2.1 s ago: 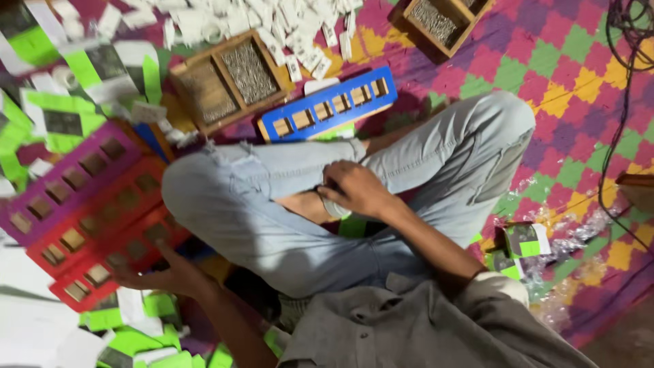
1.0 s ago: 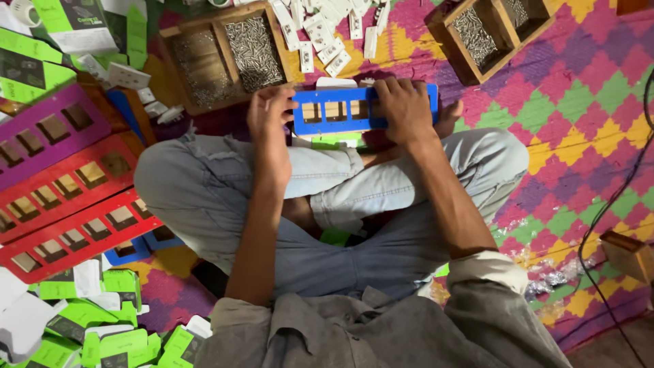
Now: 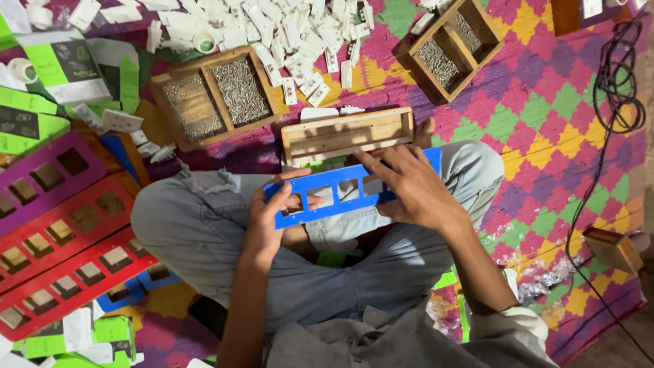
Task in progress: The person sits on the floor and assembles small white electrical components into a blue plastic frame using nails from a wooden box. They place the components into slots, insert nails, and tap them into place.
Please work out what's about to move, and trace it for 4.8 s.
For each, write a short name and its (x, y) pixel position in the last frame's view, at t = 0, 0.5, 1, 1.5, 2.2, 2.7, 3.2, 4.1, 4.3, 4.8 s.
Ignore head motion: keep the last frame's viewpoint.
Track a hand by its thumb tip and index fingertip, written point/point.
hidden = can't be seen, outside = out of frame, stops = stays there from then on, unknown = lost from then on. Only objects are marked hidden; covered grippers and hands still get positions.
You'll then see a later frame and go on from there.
blue plastic frame with six slots: (353, 188) (343, 148) (337, 134) (330, 142) (341, 155) (331, 158) (334, 161) (340, 160) (341, 161) (335, 158)
left hand: (286, 182)/(306, 175) (289, 152)/(309, 154) (285, 147)/(303, 145) (272, 150)/(300, 147) (274, 163)/(300, 151) (273, 162)/(297, 147) (294, 165)/(301, 150) (306, 164)/(306, 158) (307, 164)/(306, 158) (301, 162)/(304, 160)
right hand: (384, 211)/(357, 150) (349, 89)/(345, 60) unknown

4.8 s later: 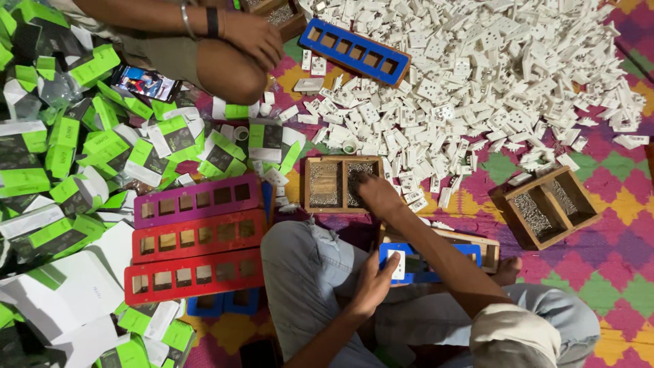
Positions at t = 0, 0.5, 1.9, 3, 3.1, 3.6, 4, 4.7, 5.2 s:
blue plastic frame with six slots: (430, 263) (431, 261) (439, 268) (450, 272) (450, 273) (438, 271) (444, 272) (475, 290) (483, 297)
small white electrical socket: (395, 265) (397, 262) (398, 266) (400, 275) (401, 276) (396, 278) (401, 272) (406, 272) (408, 276)
left hand: (396, 255)/(397, 255) (397, 252)/(399, 249) (400, 256)/(400, 255) (386, 259)/(401, 263) (385, 260)/(401, 261) (386, 264)/(388, 274) (390, 258)/(396, 264) (420, 304)/(405, 259) (423, 311)/(405, 263)
right hand: (368, 197)/(361, 190) (361, 193)/(362, 186) (422, 258)/(418, 255) (413, 268)/(417, 264) (413, 270)/(416, 266) (414, 273)/(414, 267) (413, 264)/(422, 250) (439, 306)/(431, 241) (451, 318)/(439, 253)

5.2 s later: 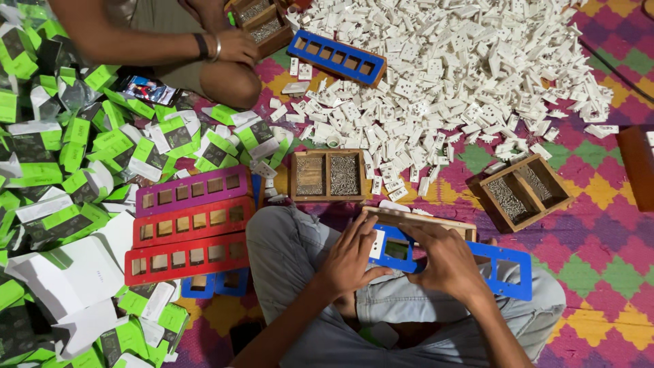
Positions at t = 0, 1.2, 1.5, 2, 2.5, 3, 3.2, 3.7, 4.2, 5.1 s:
blue plastic frame with six slots: (441, 258) (277, 157) (226, 154) (244, 153) (243, 149) (301, 157) (324, 161) (355, 170) (349, 173) (347, 179)
small white electrical socket: (376, 243) (309, 200) (286, 197) (294, 195) (294, 196) (330, 211) (347, 225) (363, 247) (354, 243) (354, 244)
left hand: (390, 275)/(373, 232) (273, 198)/(307, 181) (243, 204)/(289, 177) (253, 197)/(289, 172) (253, 197)/(291, 174) (294, 200)/(323, 191) (314, 212)/(344, 206) (338, 223)/(365, 222) (343, 217)/(362, 212) (330, 223)/(354, 217)
right hand: (414, 278)/(402, 220) (368, 194)/(364, 187) (322, 189)/(315, 180) (310, 189)/(303, 177) (312, 190)/(308, 180) (365, 195)/(367, 193) (386, 223)/(384, 220) (393, 249)/(391, 242) (383, 248)/(379, 241) (380, 253)/(381, 244)

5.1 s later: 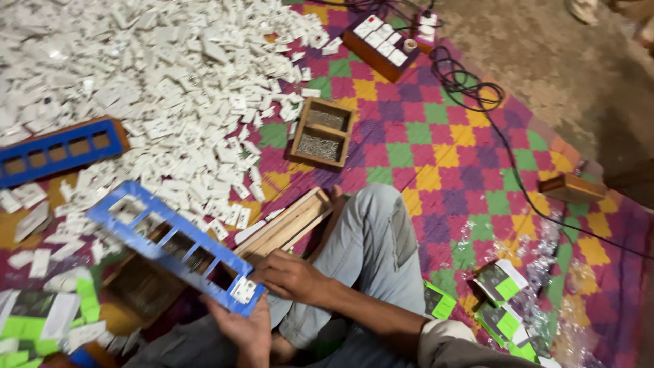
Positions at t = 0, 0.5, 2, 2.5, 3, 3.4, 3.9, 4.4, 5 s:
blue plastic frame with six slots: (179, 248) (186, 247) (191, 251) (189, 252) (186, 255) (187, 256) (190, 254) (227, 227) (125, 279)
small white electrical socket: (243, 290) (246, 287) (245, 286) (245, 286) (241, 287) (241, 289) (244, 287) (266, 275) (190, 304)
left hand: (203, 299)/(221, 269) (208, 295)/(225, 271) (203, 297)/(222, 268) (200, 298)/(220, 267) (197, 300)/(225, 267) (196, 300)/(227, 267) (205, 301)/(234, 268) (262, 273)/(246, 258) (183, 299)/(167, 296)
right hand: (261, 284)/(253, 278) (258, 280)/(254, 275) (258, 283)/(256, 272) (262, 292)/(254, 269) (259, 292)/(256, 272) (259, 294)/(256, 277) (260, 303)/(248, 263) (269, 266)/(253, 256) (195, 255)/(181, 249)

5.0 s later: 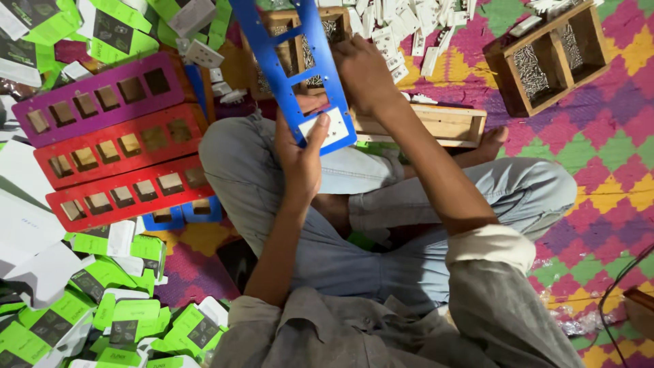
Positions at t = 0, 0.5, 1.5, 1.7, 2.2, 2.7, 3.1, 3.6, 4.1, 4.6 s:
blue plastic frame with six slots: (293, 49) (304, 55) (323, 62) (326, 62) (336, 66) (340, 70) (340, 70) (343, 72) (337, 128) (402, 187)
small white electrical socket: (325, 128) (328, 135) (340, 139) (341, 141) (346, 142) (349, 145) (350, 146) (357, 149) (419, 189) (444, 155)
left hand: (324, 118)/(311, 102) (333, 121)/(320, 100) (346, 127)/(332, 112) (349, 130)/(335, 115) (356, 133)/(342, 118) (358, 136)/(345, 120) (358, 137)/(346, 121) (364, 139)/(349, 113) (391, 216)/(436, 174) (419, 207)/(424, 138)
right hand: (338, 77)/(331, 60) (328, 74)/(328, 61) (376, 146)/(372, 137) (367, 158)/(365, 142) (369, 147)/(367, 139) (367, 146)/(373, 139) (367, 145)/(376, 132) (375, 149)/(369, 146) (445, 172)/(430, 172) (454, 118)/(432, 125)

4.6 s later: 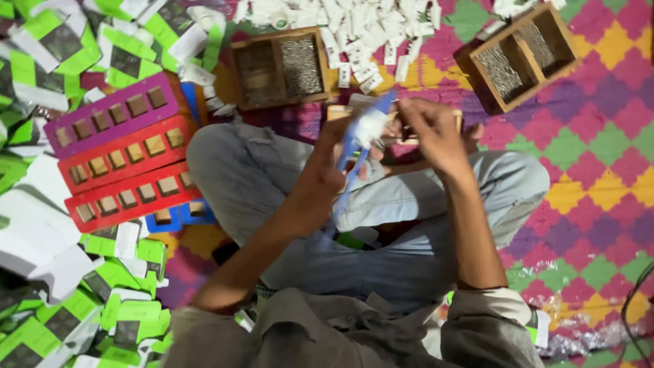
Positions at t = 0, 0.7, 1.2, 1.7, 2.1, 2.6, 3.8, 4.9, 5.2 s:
blue plastic frame with six slots: (353, 169) (259, 194) (253, 185) (310, 166) (334, 180) (331, 180) (311, 170) (302, 169) (307, 172)
small white electrical socket: (369, 127) (240, 156) (239, 144) (301, 107) (336, 122) (332, 122) (297, 114) (286, 115) (293, 116)
left hand: (342, 170)/(359, 117) (198, 182)/(265, 154) (196, 166)/(269, 141) (267, 122)/(321, 106) (308, 131)/(342, 123) (304, 130)/(340, 124) (270, 129)/(311, 119) (258, 129)/(294, 115) (266, 129)/(302, 117)
right hand: (403, 106)/(388, 116) (246, 95)/(238, 79) (245, 85)/(240, 79) (348, 102)/(349, 96) (353, 125)/(351, 117) (348, 124)/(346, 115) (400, 109)/(401, 99) (337, 136)/(332, 127) (331, 139)/(331, 130)

